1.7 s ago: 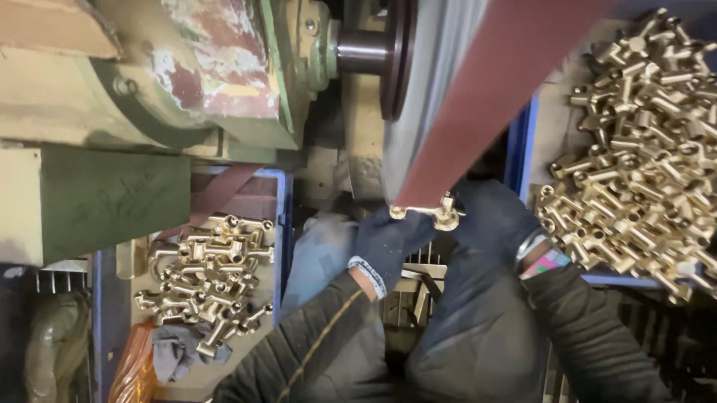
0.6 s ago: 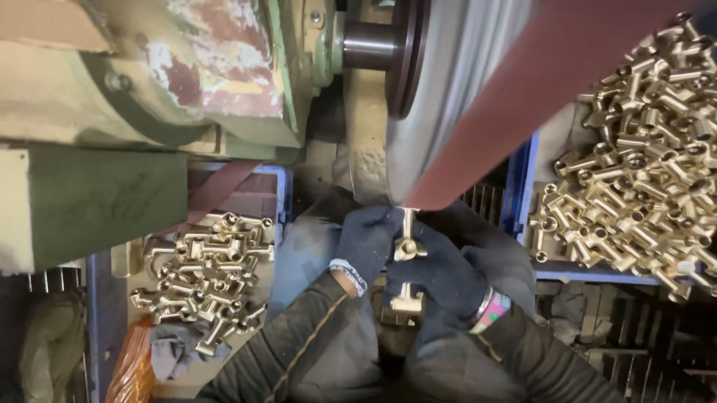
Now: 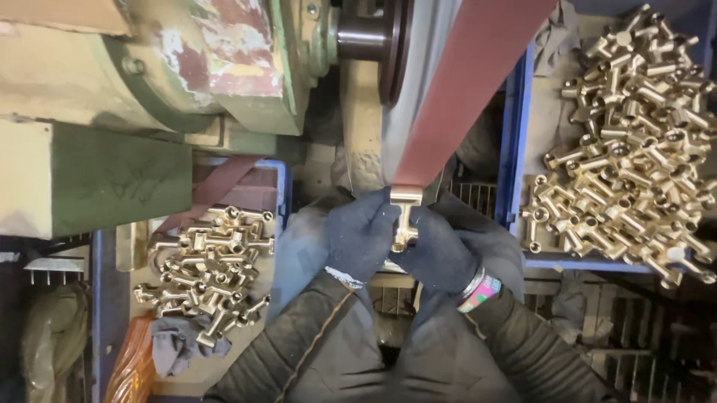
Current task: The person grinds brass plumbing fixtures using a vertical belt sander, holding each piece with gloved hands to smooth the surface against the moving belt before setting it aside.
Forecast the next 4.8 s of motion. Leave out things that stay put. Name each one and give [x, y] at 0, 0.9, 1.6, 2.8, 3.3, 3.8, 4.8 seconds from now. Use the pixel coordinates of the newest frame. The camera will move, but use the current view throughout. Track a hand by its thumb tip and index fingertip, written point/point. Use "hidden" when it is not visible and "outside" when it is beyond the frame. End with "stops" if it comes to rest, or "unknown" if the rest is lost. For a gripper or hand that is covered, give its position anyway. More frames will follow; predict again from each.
brass faucet body: [403, 233] [407, 281] [434, 194] [401, 233] [399, 203] [390, 234] [437, 257]
left hand: [392, 212]/[402, 196] [401, 266]/[406, 242] [404, 189]/[413, 180] [394, 206]/[398, 194] [384, 196]/[392, 194] [384, 200]/[391, 195] [412, 255]/[416, 239]
right hand: [381, 254]/[379, 231] [384, 299]/[400, 243] [437, 195]/[432, 165] [379, 246]/[376, 219] [383, 232]/[378, 218] [377, 245]/[368, 217] [438, 272]/[442, 228]

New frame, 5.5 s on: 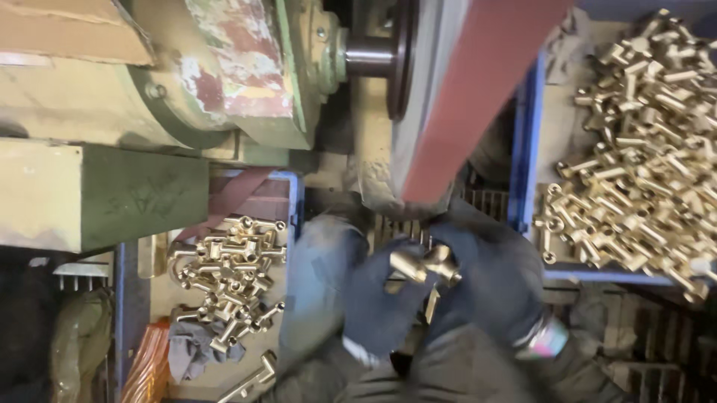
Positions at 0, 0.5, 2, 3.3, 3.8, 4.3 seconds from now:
brass faucet body: [439, 266] [407, 255] [412, 263] [235, 300] hidden hidden
brass faucet body: hidden hidden hidden hidden [601, 231] [553, 302]
left hand: [428, 276]/[418, 253] [399, 220]/[404, 217] [401, 232]/[414, 225] [223, 291]/[202, 265] unknown
right hand: [441, 277]/[440, 234] [390, 271]/[383, 233] [398, 291]/[393, 241] [524, 283]/[530, 258] [582, 240]/[598, 234] [550, 341]/[541, 338]

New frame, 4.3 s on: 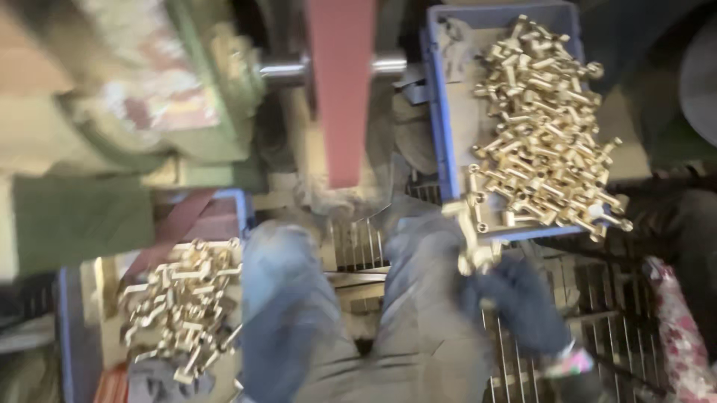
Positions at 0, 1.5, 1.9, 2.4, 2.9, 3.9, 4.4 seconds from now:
brass faucet body: [475, 253] [348, 219] [352, 241] [342, 216] [359, 274] [343, 270] [347, 243]
left hand: [301, 319]/[300, 291] [335, 211]/[343, 215] [334, 227]/[345, 215] [329, 207]/[339, 209] [347, 262]/[353, 243] [355, 262]/[349, 251] [338, 220]/[344, 220]
right hand: [478, 285]/[473, 287] [334, 232]/[326, 221] [337, 262]/[332, 236] [333, 233]/[324, 220] [349, 292]/[352, 248] [358, 279]/[352, 249] [332, 255]/[322, 234]

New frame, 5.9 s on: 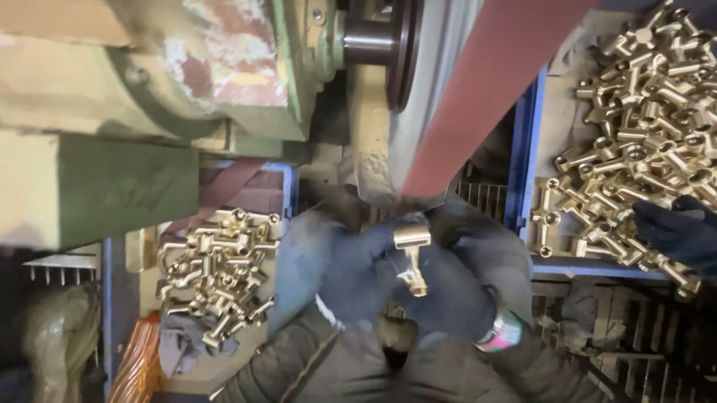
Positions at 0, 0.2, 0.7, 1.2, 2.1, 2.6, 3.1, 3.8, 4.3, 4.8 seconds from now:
brass faucet body: [413, 274] [422, 290] [450, 204] [460, 296] [406, 244] [404, 262] [401, 237] [432, 288] [447, 205] [416, 292]
left hand: [405, 242]/[410, 226] [411, 274]/[418, 253] [410, 201]/[422, 195] [403, 354]/[397, 303] [398, 213]/[404, 212] [392, 224]/[401, 223] [391, 207]/[398, 212] [418, 277]/[422, 261] [417, 204]/[423, 199] [410, 283]/[414, 257]
right hand: [391, 284]/[393, 253] [418, 295]/[424, 256] [448, 211]/[453, 185] [452, 300]/[454, 258] [390, 264]/[383, 226] [389, 271]/[384, 238] [393, 253]/[385, 233] [420, 302]/[438, 256] [445, 213]/[445, 185] [403, 304]/[395, 267]

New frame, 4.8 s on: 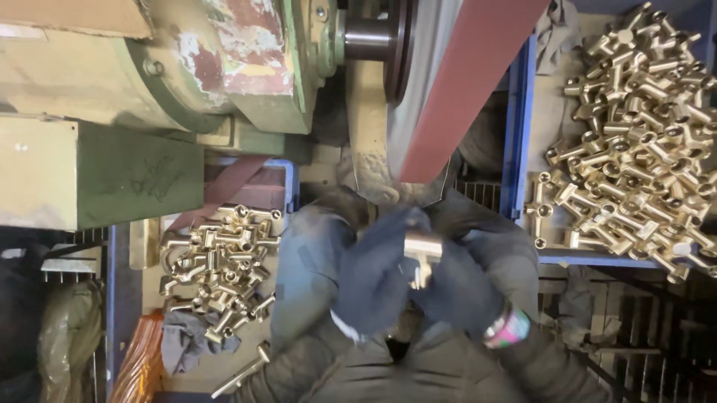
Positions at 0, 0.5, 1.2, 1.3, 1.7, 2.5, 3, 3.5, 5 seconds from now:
brass faucet body: [420, 266] [408, 212] [402, 237] [403, 223] [405, 239] [442, 191] [251, 280] [222, 242] hidden
brass faucet body: [541, 209] [541, 209] [541, 209] [541, 209] [541, 209] [541, 209] [541, 209] [545, 204] [403, 206]
left hand: [414, 253]/[418, 230] [394, 200]/[400, 203] [397, 200]/[404, 197] [395, 194]/[402, 197] [399, 199]/[407, 197] [413, 186]/[419, 180] [306, 253]/[305, 231] [204, 248]/[185, 230] [397, 203]/[400, 206]
right hand: [407, 282]/[399, 246] [395, 227]/[387, 216] [387, 251]/[380, 218] [387, 242]/[380, 221] [390, 250]/[386, 223] [440, 191]/[441, 173] [531, 262]/[537, 247] [541, 207]/[556, 204] [394, 220]/[390, 212]

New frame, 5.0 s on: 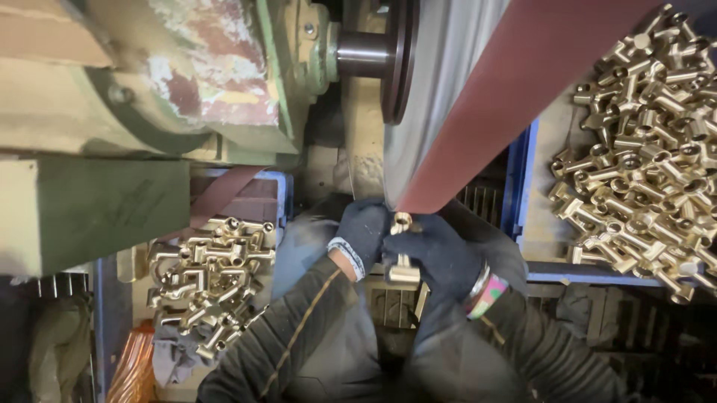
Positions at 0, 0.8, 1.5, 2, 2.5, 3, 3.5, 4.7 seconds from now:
brass faucet body: [401, 224] [399, 224] [444, 237] [441, 244] [402, 250] [405, 231] [394, 257] [439, 218]
left hand: [394, 223]/[398, 225] [385, 207]/[395, 207] [415, 246]/[422, 237] [420, 250]/[423, 239] [397, 231]/[402, 217] [395, 229]/[399, 221] [388, 220]/[395, 221] [410, 216]/[415, 208]
right hand: [391, 248]/[387, 237] [386, 242]/[380, 232] [446, 253]/[449, 224] [443, 254]/[443, 220] [384, 282]/[376, 244] [392, 253]/[381, 243] [375, 274]/[368, 239] [440, 228]/[437, 202]

